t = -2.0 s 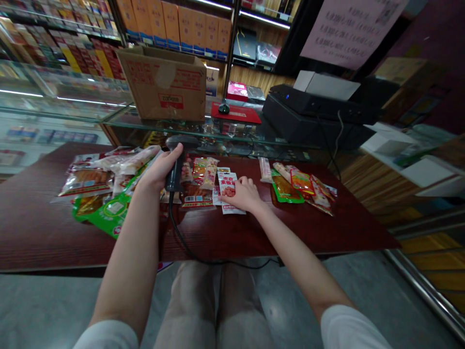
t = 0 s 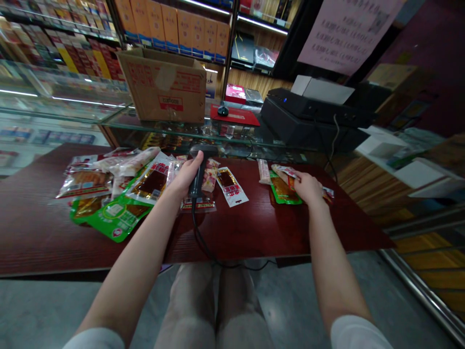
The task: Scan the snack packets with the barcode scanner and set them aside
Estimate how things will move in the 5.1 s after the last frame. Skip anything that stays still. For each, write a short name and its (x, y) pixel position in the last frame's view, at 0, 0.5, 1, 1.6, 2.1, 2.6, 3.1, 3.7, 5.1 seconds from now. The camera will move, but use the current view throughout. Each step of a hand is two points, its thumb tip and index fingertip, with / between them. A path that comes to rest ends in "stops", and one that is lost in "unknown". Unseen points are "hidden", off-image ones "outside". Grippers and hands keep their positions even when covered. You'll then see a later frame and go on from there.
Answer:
black barcode scanner: (198, 169) (197, 166) (203, 169) (215, 174) (219, 177) (176, 165) (192, 176) (191, 164) (191, 169)
white and red snack packet: (292, 178) (303, 184) (303, 184) (303, 184) (303, 184) (303, 184) hidden hidden hidden
white and red snack packet: (230, 186) (228, 185) (243, 180) (264, 174) (261, 173) (296, 175) (300, 182) stops
pale nougat bar: (211, 175) (211, 175) (211, 175) (211, 175) (211, 175) (211, 175) (211, 175) (248, 164) (306, 161)
left hand: (204, 148)/(210, 163) (200, 146)/(209, 161) (206, 148)/(212, 165) (222, 163)/(224, 180) (229, 167)/(227, 181) (183, 162)/(179, 162) (203, 173)/(197, 173) (204, 154)/(201, 161) (205, 157)/(201, 166)
right hand: (297, 179)/(293, 173) (224, 193)/(231, 179) unknown

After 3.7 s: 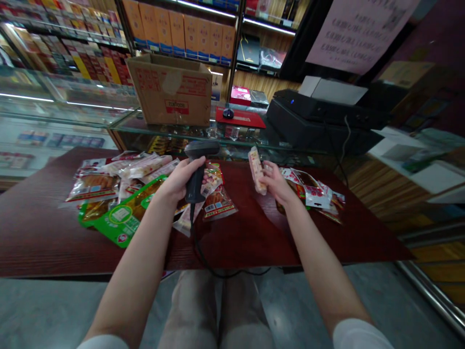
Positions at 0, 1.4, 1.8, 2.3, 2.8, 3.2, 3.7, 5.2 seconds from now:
black barcode scanner: (197, 169) (197, 174) (191, 174) (174, 166) (205, 171) (221, 178) (226, 182) (197, 169)
pale nougat bar: (256, 171) (317, 167) (317, 183) stops
pale nougat bar: hidden hidden hidden (207, 175) (262, 166) (274, 171) (265, 174) hidden
left hand: (209, 158)/(207, 166) (211, 161)/(206, 170) (205, 163)/(200, 169) (182, 152)/(183, 157) (218, 162)/(214, 169) (236, 174)/(228, 179) (242, 178)/(236, 187) (209, 158)/(206, 167)
right hand: (258, 180)/(259, 165) (309, 175)/(315, 164) (288, 171)/(289, 162) (213, 180)/(220, 178) (278, 174)/(277, 170) (282, 180)/(271, 177) (275, 183)/(265, 182) (217, 176)/(227, 167)

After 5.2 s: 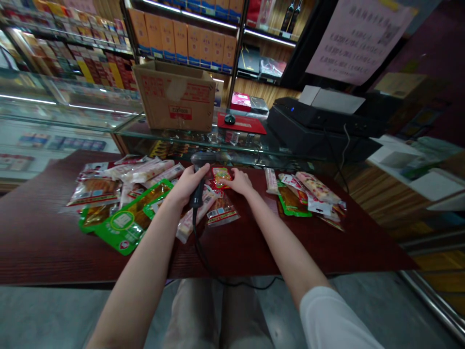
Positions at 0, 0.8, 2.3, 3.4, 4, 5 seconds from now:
black barcode scanner: (200, 174) (207, 182) (192, 180) (204, 175) (223, 188) (208, 192)
small red and yellow snack packet: (222, 177) (251, 179) (294, 181) (297, 186) (297, 186) hidden
red and clear spicy strip packet: (221, 207) (221, 207) (221, 207) (239, 203) (273, 172) (314, 173)
left hand: (212, 164)/(208, 172) (221, 170)/(216, 178) (207, 177)/(201, 178) (211, 164)/(212, 170) (238, 182)/(233, 189) (222, 183)/(221, 190)
right hand: (218, 181)/(228, 172) (254, 178)/(251, 180) (309, 183)/(300, 173) (238, 211)/(243, 191) (268, 185)/(272, 176) (321, 182)/(329, 173)

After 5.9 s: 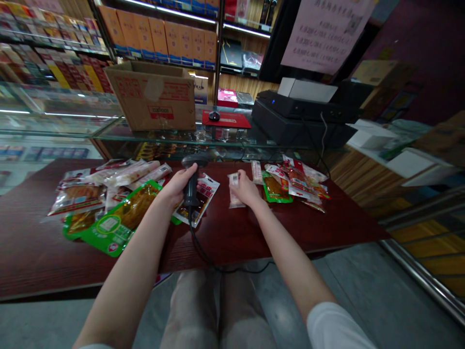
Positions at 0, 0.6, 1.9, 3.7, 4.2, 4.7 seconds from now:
black barcode scanner: (192, 177) (199, 180) (197, 185) (209, 185) (197, 186) (197, 177)
pale nougat bar: (235, 190) (241, 173) hidden hidden hidden hidden
white and red snack packet: (199, 199) (199, 199) (199, 199) (264, 165) (308, 180) (308, 180)
left hand: (200, 165)/(201, 173) (211, 169)/(207, 179) (210, 173)/(206, 180) (223, 177)/(217, 187) (212, 176)/(207, 183) (207, 165)/(206, 174)
right hand: (228, 187)/(236, 173) (248, 183)/(247, 175) (294, 172)/(301, 163) (281, 163)/(285, 159) (322, 171)/(329, 165) (242, 186)/(249, 181)

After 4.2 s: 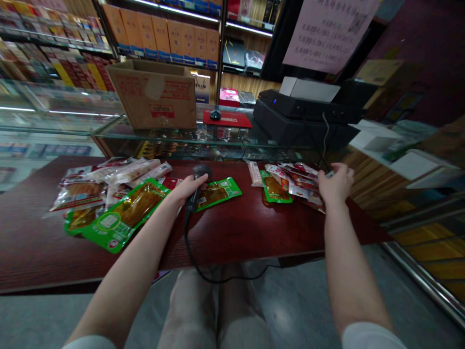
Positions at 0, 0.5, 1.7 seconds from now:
black barcode scanner: (196, 184) (195, 176) (209, 182)
narrow green snack packet: (216, 193) (225, 192) (264, 163)
left hand: (212, 175)/(206, 181) (206, 164)/(206, 173) (224, 178)/(218, 182)
right hand: (323, 172)/(329, 165) (241, 185)/(248, 180) (270, 168)/(280, 163)

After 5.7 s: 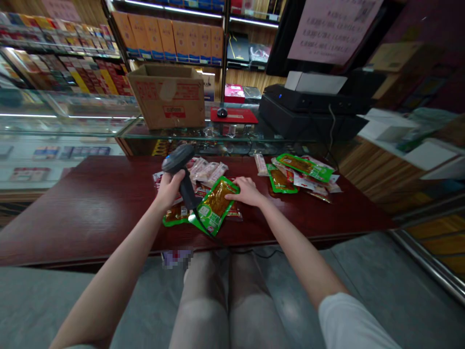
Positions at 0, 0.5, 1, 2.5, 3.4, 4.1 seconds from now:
black barcode scanner: hidden (214, 169) (234, 175) (245, 186) (200, 165) (201, 166)
large green snack packet: (216, 205) (266, 168) (257, 169) (260, 172) (303, 165) (303, 165)
red and clear spicy strip packet: (234, 209) (234, 209) (234, 209) (234, 209) (234, 209) (247, 188)
right hand: (223, 197)/(230, 185) (271, 173)/(273, 174) (263, 181)/(263, 179) (264, 176)/(266, 170) (268, 173)/(269, 165) (243, 182)/(251, 170)

